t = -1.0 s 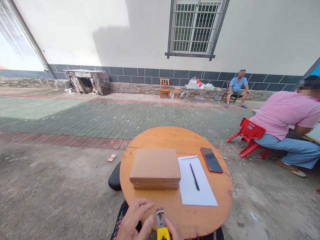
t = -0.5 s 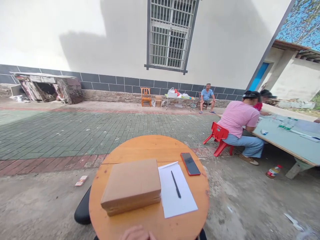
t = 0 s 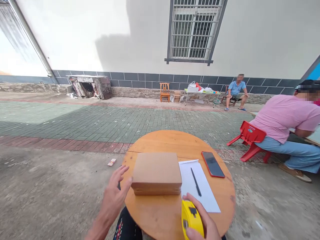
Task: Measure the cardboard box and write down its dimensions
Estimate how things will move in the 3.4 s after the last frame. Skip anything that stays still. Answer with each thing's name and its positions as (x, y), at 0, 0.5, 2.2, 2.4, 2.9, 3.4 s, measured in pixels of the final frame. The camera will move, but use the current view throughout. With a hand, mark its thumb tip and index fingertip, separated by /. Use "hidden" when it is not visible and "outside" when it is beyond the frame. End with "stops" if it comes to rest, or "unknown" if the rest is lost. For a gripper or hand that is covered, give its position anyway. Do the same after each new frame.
brown cardboard box: (157, 173) (155, 168) (152, 182) stops
yellow tape measure: hidden (188, 195) hidden (204, 173) (195, 160) (198, 163)
left hand: (132, 178)/(131, 169) (136, 179)/(135, 165) (130, 185)/(125, 192) (132, 159)/(128, 164) (134, 159)/(129, 162) (135, 160)/(130, 163)

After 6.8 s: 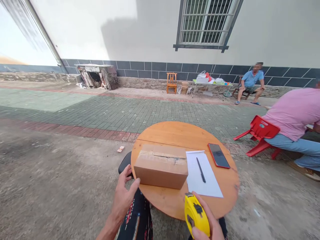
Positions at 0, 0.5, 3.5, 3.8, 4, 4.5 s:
brown cardboard box: (161, 166) (161, 166) (158, 151) stops
yellow tape measure: (197, 215) (192, 200) hidden (176, 192) (174, 179) (172, 168)
left hand: (136, 178)/(129, 166) (143, 176)/(139, 167) (157, 183)/(161, 184) (143, 194)/(147, 192) (143, 189)/(146, 185) (149, 181)/(149, 172)
right hand: (195, 224)/(192, 195) (191, 204)/(190, 182) unknown

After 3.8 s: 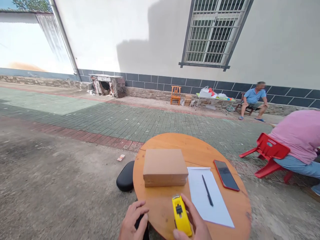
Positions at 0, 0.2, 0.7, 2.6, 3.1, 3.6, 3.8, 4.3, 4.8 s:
yellow tape measure: (181, 215) (180, 199) (178, 185) (162, 154) stops
black pen: (207, 191) (207, 191) (207, 191) (206, 187) (223, 208) outside (238, 213) (226, 223) (210, 168)
left hand: (145, 212)/(149, 211) (145, 207)/(148, 203) (151, 197)/(151, 187) unknown
right hand: (175, 225)/(180, 194) (174, 209)/(179, 183) (172, 193)/(177, 170) (214, 197)/(210, 195) unknown

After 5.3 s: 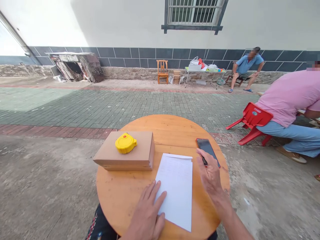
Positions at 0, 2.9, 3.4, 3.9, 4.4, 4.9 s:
black pen: (202, 154) (193, 184) (195, 183) (194, 179) (187, 179) (185, 178)
white paper notepad: (174, 190) (173, 183) stops
right hand: (199, 158)/(196, 151) (184, 179)/(181, 178) (184, 176)/(180, 177) (181, 171)/(179, 174) (176, 172)/(175, 177) (174, 172)/(174, 178)

